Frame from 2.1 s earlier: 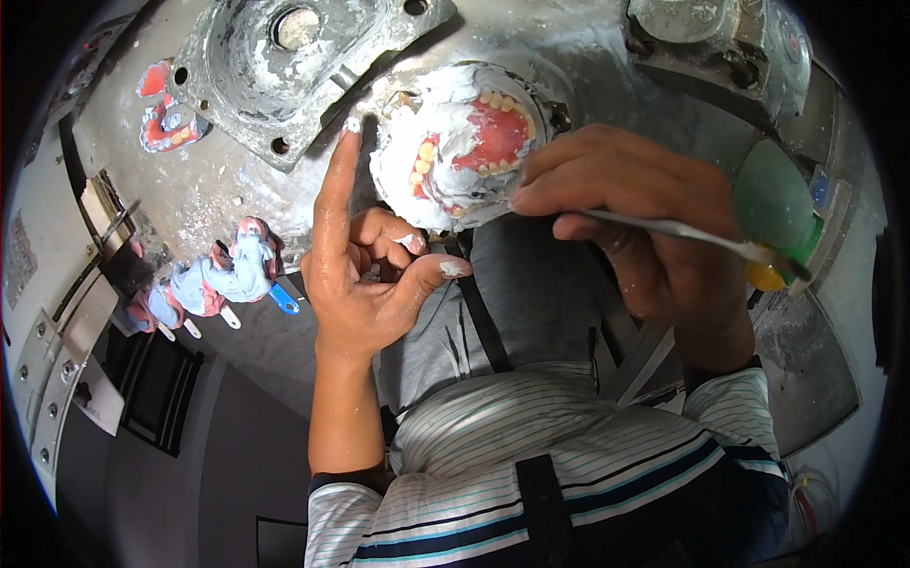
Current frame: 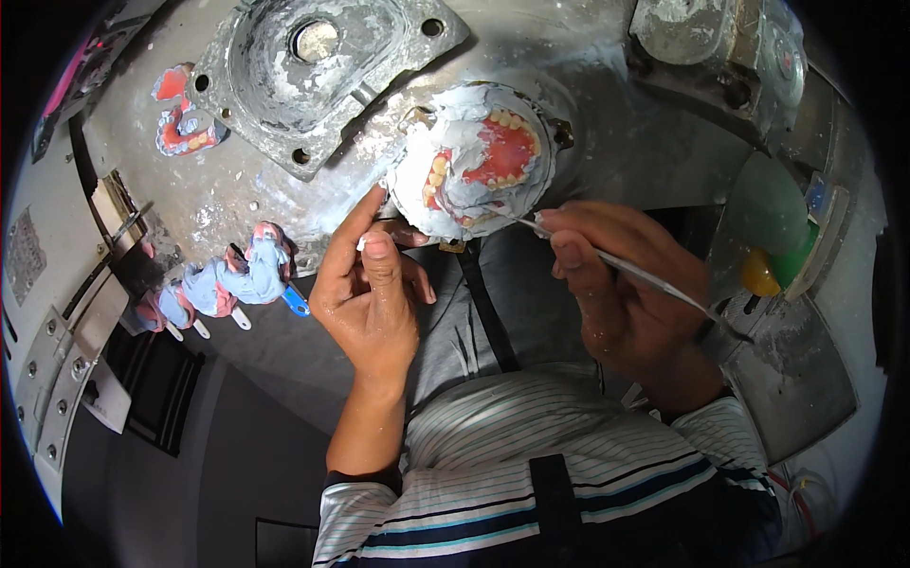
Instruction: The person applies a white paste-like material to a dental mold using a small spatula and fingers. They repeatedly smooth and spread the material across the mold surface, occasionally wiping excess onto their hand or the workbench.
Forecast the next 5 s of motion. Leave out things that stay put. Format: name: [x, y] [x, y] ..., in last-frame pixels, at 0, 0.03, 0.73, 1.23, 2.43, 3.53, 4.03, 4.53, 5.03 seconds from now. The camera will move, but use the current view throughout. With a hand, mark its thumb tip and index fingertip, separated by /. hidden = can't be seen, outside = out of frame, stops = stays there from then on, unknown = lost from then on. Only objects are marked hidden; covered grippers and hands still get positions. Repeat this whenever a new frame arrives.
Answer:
small metal spatula: [626, 266] [625, 268] [523, 355] [734, 198] [619, 97] [597, 64] [649, 299] [616, 64] [603, 68]
round dental flask with dentures in plaster: [472, 159] [472, 159] [472, 159] [472, 150] [514, 108] [508, 99] [509, 92] stops
left hand: [376, 227]/[377, 187] [376, 227]/[377, 187] [268, 248]/[352, 226] [440, 187]/[425, 162] [414, 85]/[414, 78] [421, 81]/[414, 78] [205, 227]/[304, 128] [267, 232]/[337, 165] [270, 230]/[340, 161]
right hand: [555, 251]/[558, 219] [552, 252]/[556, 221] [531, 380]/[512, 343] [639, 205]/[608, 170] [587, 124]/[557, 111] [582, 101]/[554, 95] [582, 297]/[546, 296] [593, 88]/[572, 81] [575, 100]/[549, 91]

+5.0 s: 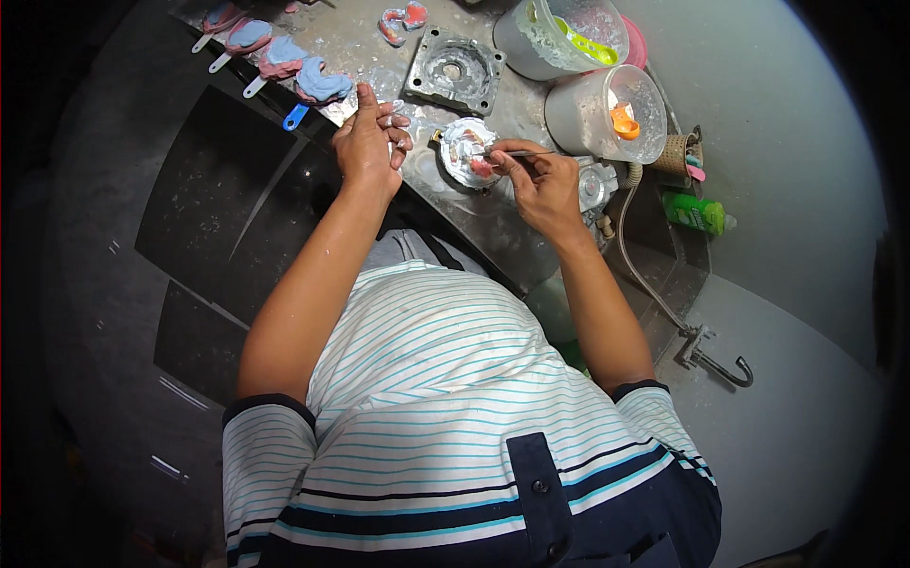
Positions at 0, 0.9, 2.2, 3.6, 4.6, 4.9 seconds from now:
small metal spatula: [518, 153] [520, 154] [539, 180] [523, 178] [519, 168] [520, 167]
left hand: [360, 82]/[390, 108] [354, 88]/[384, 114] [359, 93]/[389, 115] stops
right hand: [500, 157]/[494, 150] [505, 156]/[496, 159] [520, 175]/[509, 176] [505, 180]/[499, 172] [517, 178]/[498, 165] [516, 177]/[496, 164]

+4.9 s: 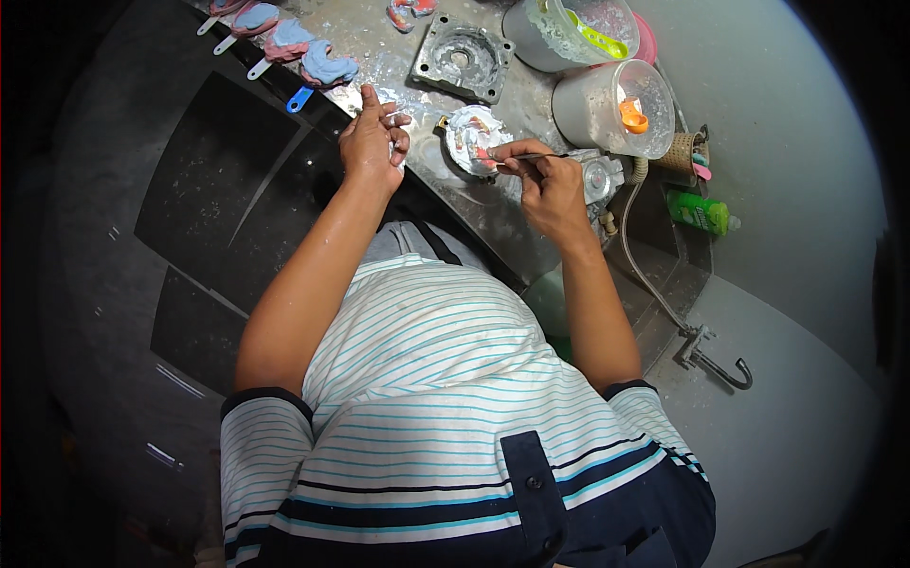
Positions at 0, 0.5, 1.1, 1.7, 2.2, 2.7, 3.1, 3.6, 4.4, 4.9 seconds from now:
small metal spatula: [526, 156] [504, 146] [489, 146] [500, 140] [514, 145] [488, 146] [491, 141] [525, 188] [498, 241] [436, 220]
left hand: [364, 84]/[393, 107] [383, 64]/[427, 92] [357, 74]/[389, 101] [357, 78]/[390, 103] [358, 78]/[388, 103] [363, 81]/[388, 103] [361, 81]/[386, 105] [412, 110]/[412, 122] [428, 122]/[428, 134] [419, 58]/[436, 85]
right hand: [522, 166]/[501, 152] [501, 141]/[491, 137] [482, 170]/[494, 149] [485, 161]/[498, 151] [500, 156]/[513, 152] [484, 172]/[495, 152] [488, 160]/[497, 147] [510, 180]/[519, 160] [518, 186]/[491, 164] [442, 221]/[436, 165]

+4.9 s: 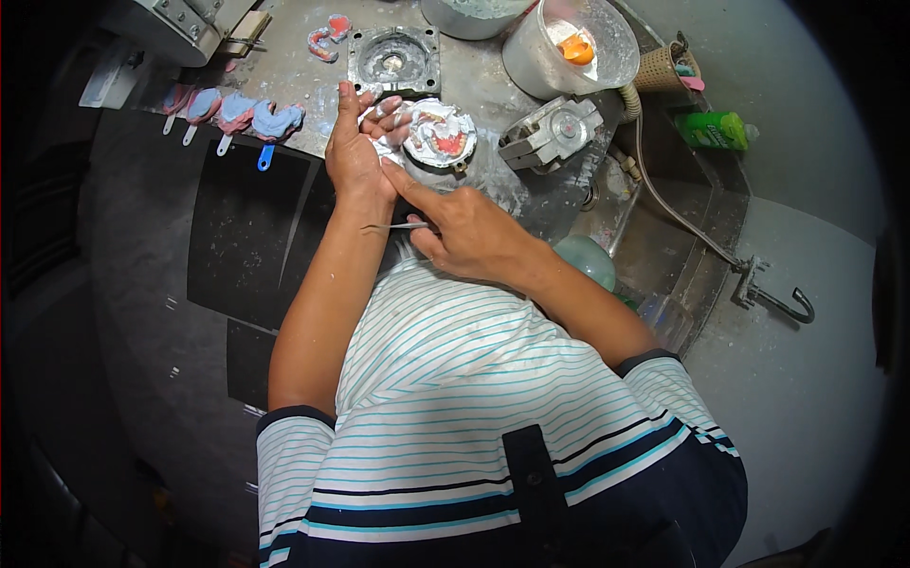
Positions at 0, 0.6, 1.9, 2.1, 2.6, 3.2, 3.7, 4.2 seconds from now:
small metal spatula: [408, 226] hidden hidden [447, 175] [443, 175] [460, 177] [436, 198] hidden
left hand: [339, 85]/[374, 98] [340, 113]/[367, 125] [400, 138]/[405, 144] stops
right hand: [416, 224]/[388, 175] [471, 160]/[467, 128] [482, 159]/[471, 135] [459, 181]/[445, 154] [459, 182]/[444, 161] [466, 185]/[443, 154] [430, 196]/[435, 150] [434, 184]/[429, 143]

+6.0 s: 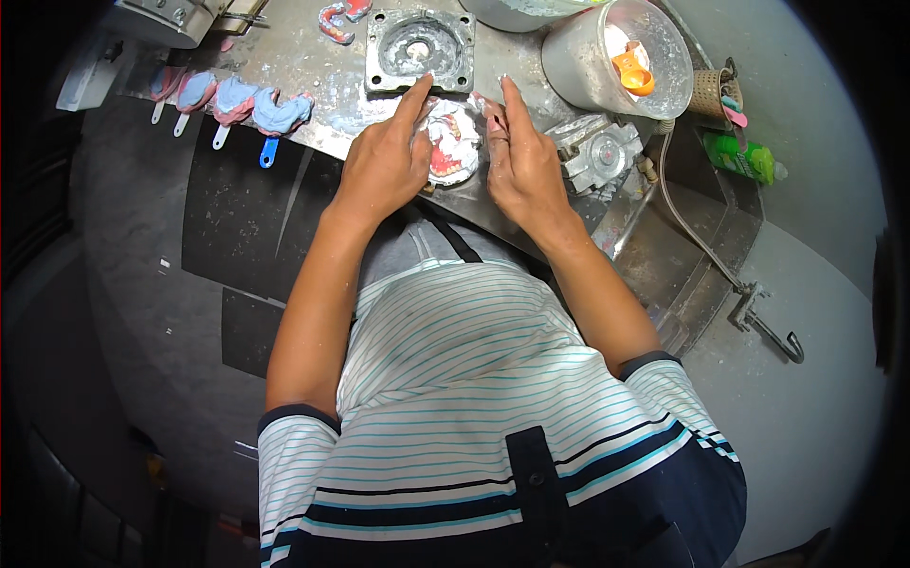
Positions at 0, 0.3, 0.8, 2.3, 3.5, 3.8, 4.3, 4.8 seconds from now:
left hand: [422, 133]/[425, 76] [428, 126]/[446, 74] [402, 83]/[407, 68] [317, 111]/[350, 108] [305, 117]/[337, 112] [320, 107]/[349, 106] [430, 110]/[407, 122] [420, 136]/[409, 133]
right hand: [491, 123]/[507, 79] [509, 123]/[525, 82] [532, 122]/[521, 82] [442, 164]/[431, 117] [444, 133]/[419, 85] [399, 213]/[380, 153] [504, 127]/[499, 91] [502, 127]/[494, 92]

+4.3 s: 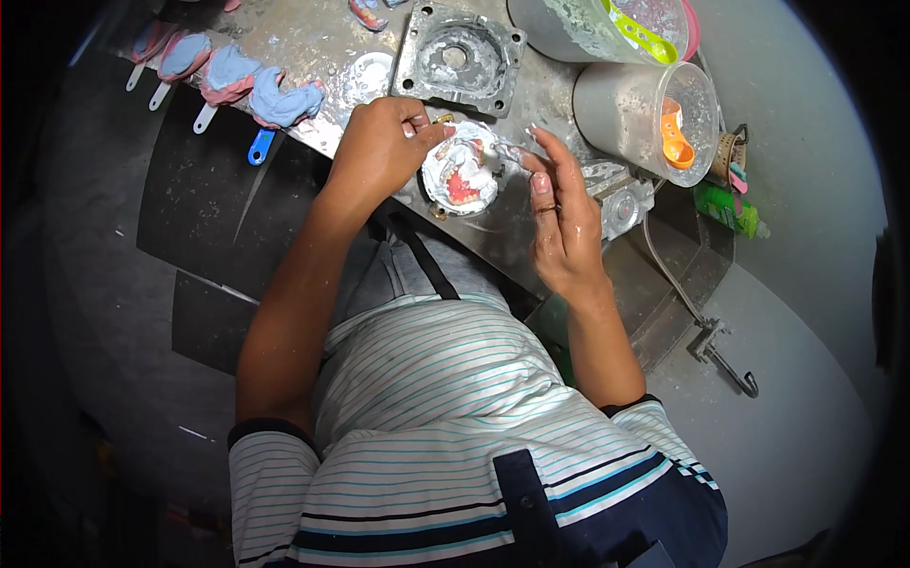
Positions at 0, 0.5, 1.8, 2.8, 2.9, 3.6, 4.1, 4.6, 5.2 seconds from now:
left hand: [451, 131]/[421, 138] [432, 155]/[418, 149] [419, 165]/[414, 144] [425, 158]/[418, 145] [425, 156]/[421, 145] [350, 82]/[367, 96] [365, 96]/[385, 114] stops
right hand: [539, 175]/[540, 133] [537, 174]/[534, 133] [525, 183]/[524, 141] [497, 167]/[518, 113] [498, 168]/[521, 114] [492, 198]/[489, 148] [504, 160]/[513, 119] [485, 146]/[462, 98] [498, 145]/[489, 96]

